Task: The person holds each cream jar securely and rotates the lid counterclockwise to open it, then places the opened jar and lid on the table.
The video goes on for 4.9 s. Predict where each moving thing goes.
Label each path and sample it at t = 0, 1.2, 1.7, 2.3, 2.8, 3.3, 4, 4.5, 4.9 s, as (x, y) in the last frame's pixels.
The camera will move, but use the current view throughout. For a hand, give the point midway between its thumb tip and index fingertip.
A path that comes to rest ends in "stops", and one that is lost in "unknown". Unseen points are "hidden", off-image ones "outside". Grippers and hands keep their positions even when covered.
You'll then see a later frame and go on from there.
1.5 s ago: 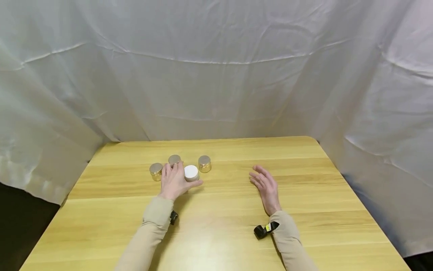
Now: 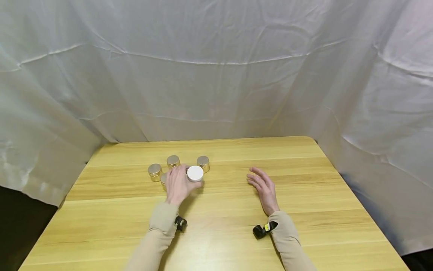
white cream jar: (196, 178) (215, 184) (217, 184) (219, 185) (218, 188) stops
white jar lid: (195, 173) (214, 177) (221, 177) (224, 183) stops
left hand: (198, 175) (217, 182) stops
right hand: (255, 171) (255, 172) (247, 176) (225, 178) (219, 182) (218, 184) (221, 179) stops

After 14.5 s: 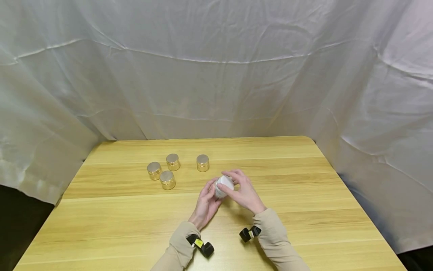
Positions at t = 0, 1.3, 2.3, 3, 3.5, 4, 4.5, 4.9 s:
white cream jar: (220, 189) (221, 187) (223, 187) (224, 189) (225, 190) (225, 192) (230, 187) (242, 178)
white jar lid: (226, 184) (231, 183) (254, 175) (259, 174) stops
left hand: (219, 182) (219, 181) (222, 185) (226, 188) (226, 188) (229, 190) (231, 184) (241, 175)
right hand: (222, 180) (230, 183) (256, 174) (260, 173) (260, 172) (260, 173) (262, 171) (267, 175)

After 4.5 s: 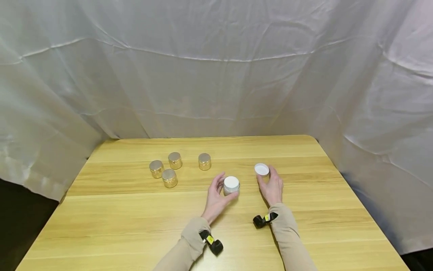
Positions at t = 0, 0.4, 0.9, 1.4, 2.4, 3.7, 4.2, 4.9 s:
white cream jar: (231, 186) (243, 177) (248, 172) stops
gold cream jar: (205, 164) (205, 164) (205, 164) (205, 164) (205, 164) (204, 164) (205, 167) (204, 175)
gold jar lid: (204, 158) (204, 158) (204, 158) (204, 158) (204, 158) (204, 158) (205, 160) (204, 169)
left hand: (233, 183) (242, 174) (246, 168) (246, 167) (207, 173) (205, 161) (204, 162) (205, 172)

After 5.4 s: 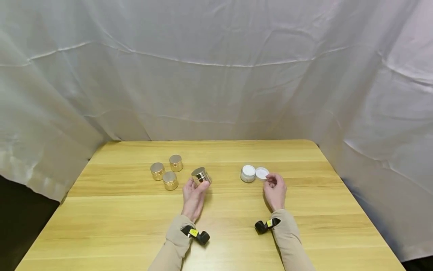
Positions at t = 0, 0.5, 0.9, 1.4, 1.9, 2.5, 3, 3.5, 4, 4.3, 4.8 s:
gold cream jar: (200, 178) (199, 179) (208, 182) (213, 182) (214, 182) stops
gold jar lid: (202, 173) (202, 174) (208, 173) (214, 175) (217, 177) (219, 179) stops
left hand: (206, 178) (200, 175) (206, 178) (211, 176) (213, 177) (215, 178) stops
right hand: (269, 180) (270, 177) (264, 178) (242, 176) (218, 178) (215, 180) (215, 180) (217, 176) stops

